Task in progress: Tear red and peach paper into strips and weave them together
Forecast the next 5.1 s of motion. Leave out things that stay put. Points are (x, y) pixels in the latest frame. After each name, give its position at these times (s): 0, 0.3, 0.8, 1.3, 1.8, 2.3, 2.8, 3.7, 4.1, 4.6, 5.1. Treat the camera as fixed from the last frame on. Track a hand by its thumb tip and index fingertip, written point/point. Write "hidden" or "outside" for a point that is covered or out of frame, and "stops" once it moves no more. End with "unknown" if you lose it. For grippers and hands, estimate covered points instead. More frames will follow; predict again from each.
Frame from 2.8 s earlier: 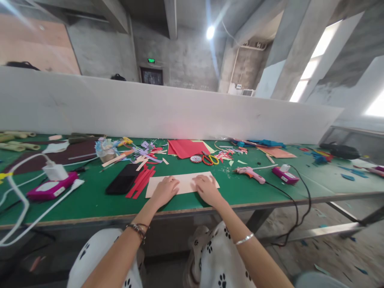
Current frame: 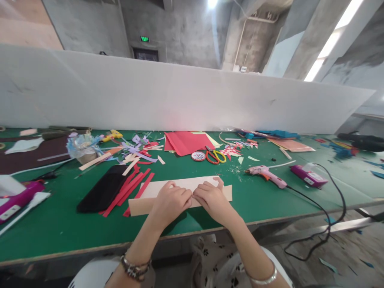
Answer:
peach paper sheet: (181, 195) (192, 195) (198, 188) (197, 186) (192, 190) (191, 190) (190, 192) (193, 193) (192, 200) (185, 206) (191, 201)
red paper strip: (140, 193) (140, 193) (140, 193) (144, 179) stops
left hand: (188, 194)/(185, 202) (171, 191)/(169, 198) (135, 187)/(136, 193) (148, 196)/(144, 183) (182, 211)/(185, 194) (184, 230)/(182, 198) (174, 242)/(173, 203) (161, 203)/(159, 198) (161, 199)/(158, 208) (158, 200)/(155, 208) (159, 198)/(156, 204)
right hand: (195, 193)/(197, 200) (208, 189)/(207, 197) (214, 186)/(213, 194) (209, 186)/(204, 190) (198, 190)/(194, 187) (182, 210)/(180, 191) (212, 202)/(213, 186) (166, 208)/(164, 197) (170, 201)/(172, 204) (219, 199)/(218, 204) (244, 189)/(240, 192)

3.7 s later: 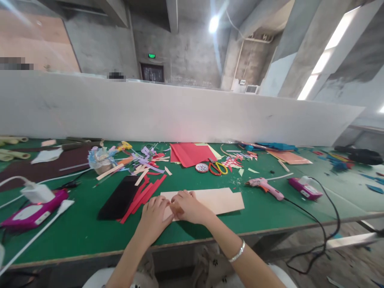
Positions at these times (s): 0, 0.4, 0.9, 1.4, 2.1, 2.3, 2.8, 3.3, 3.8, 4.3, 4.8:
peach paper sheet: (199, 202) (199, 210) (193, 215) (198, 211) (191, 210) (199, 206) (201, 193) (200, 211) (193, 212) (185, 207) (195, 206)
left hand: (172, 212)/(170, 207) (172, 208)/(169, 216) (170, 208)/(167, 216) (171, 207)/(168, 213) (196, 206)/(193, 212) (185, 204)/(182, 211) (161, 193)/(162, 192) (197, 212)/(189, 220) (187, 214)/(180, 220) (195, 208)/(193, 214) (166, 206)/(163, 213)
right hand: (176, 216)/(174, 206) (179, 210)/(181, 212) (223, 209)/(222, 214) (245, 200)/(242, 202) (204, 208)/(206, 212) (213, 204)/(215, 211) (224, 197)/(225, 202) (204, 211)/(207, 216) (237, 194)/(238, 201) (205, 209)/(210, 213) (222, 203)/(225, 208)

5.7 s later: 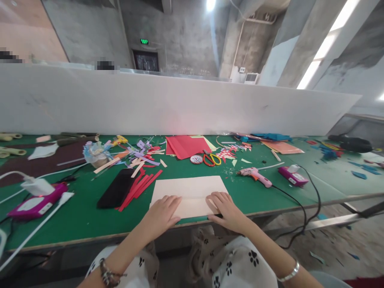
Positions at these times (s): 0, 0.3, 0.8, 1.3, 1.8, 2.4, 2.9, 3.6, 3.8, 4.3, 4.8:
peach paper sheet: (190, 198) (192, 192) (184, 198) (188, 164) (184, 182) (183, 183) (184, 185) (185, 186) stops
left hand: (179, 216)/(183, 201) (177, 201)/(178, 201) (169, 216)/(173, 218) (167, 156)/(169, 160) (175, 198)/(179, 198) (179, 197)/(173, 203) (176, 197)/(171, 201) (178, 201)/(174, 207) (177, 202)/(172, 207) (166, 208)/(161, 214) (162, 208)/(157, 215)
right hand: (210, 217)/(207, 202) (211, 203)/(209, 198) (210, 213)/(210, 215) (217, 155)/(213, 156) (209, 197)/(204, 199) (202, 196)/(202, 199) (198, 194)/(201, 197) (201, 194)/(201, 197) (189, 200)/(191, 201) (185, 201)/(188, 204) (182, 201)/(184, 205)

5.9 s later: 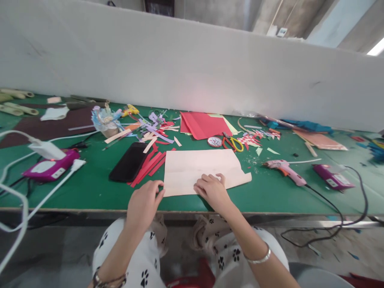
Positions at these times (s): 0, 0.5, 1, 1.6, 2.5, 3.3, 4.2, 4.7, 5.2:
left hand: (163, 189)/(164, 187) (203, 223)/(198, 191) (189, 221)/(183, 193) (201, 219)/(197, 196) (176, 217)/(173, 197) (210, 204)/(203, 187) (210, 188)/(205, 189) (209, 188)/(205, 189) (218, 208)/(226, 192)
right hand: (197, 185)/(198, 190) (196, 186)/(198, 189) (196, 186)/(198, 190) (195, 186)/(198, 190) (204, 185)/(208, 190) (225, 184)/(229, 188) (231, 184)/(235, 187) stops

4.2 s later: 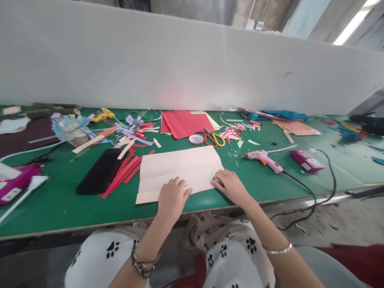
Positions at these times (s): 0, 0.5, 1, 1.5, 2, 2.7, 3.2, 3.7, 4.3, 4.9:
left hand: (189, 189)/(185, 191) (189, 189)/(185, 191) (197, 210)/(205, 191) (190, 224)/(197, 192) (188, 202)/(187, 187) (196, 193)/(194, 197) (196, 188)/(191, 192) (196, 186)/(190, 191) (173, 187)/(167, 194) (162, 191)/(154, 197)
right hand: (212, 182)/(216, 185) (212, 180)/(215, 184) (212, 181)/(215, 184) (212, 180)/(216, 184) (211, 181)/(214, 185) (219, 187)/(218, 190) (219, 181)/(225, 188) (219, 179)/(226, 189) stops

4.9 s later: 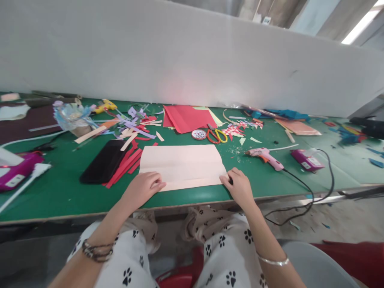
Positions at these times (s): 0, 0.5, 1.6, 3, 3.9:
left hand: (165, 183)/(157, 189) (165, 185)/(158, 189) (162, 184)/(156, 189) (158, 183)/(154, 192) (157, 182)/(150, 191)
right hand: (222, 176)/(229, 184) (222, 176)/(228, 184) (220, 177)/(223, 183) (184, 182)/(185, 188) (180, 177)/(182, 185)

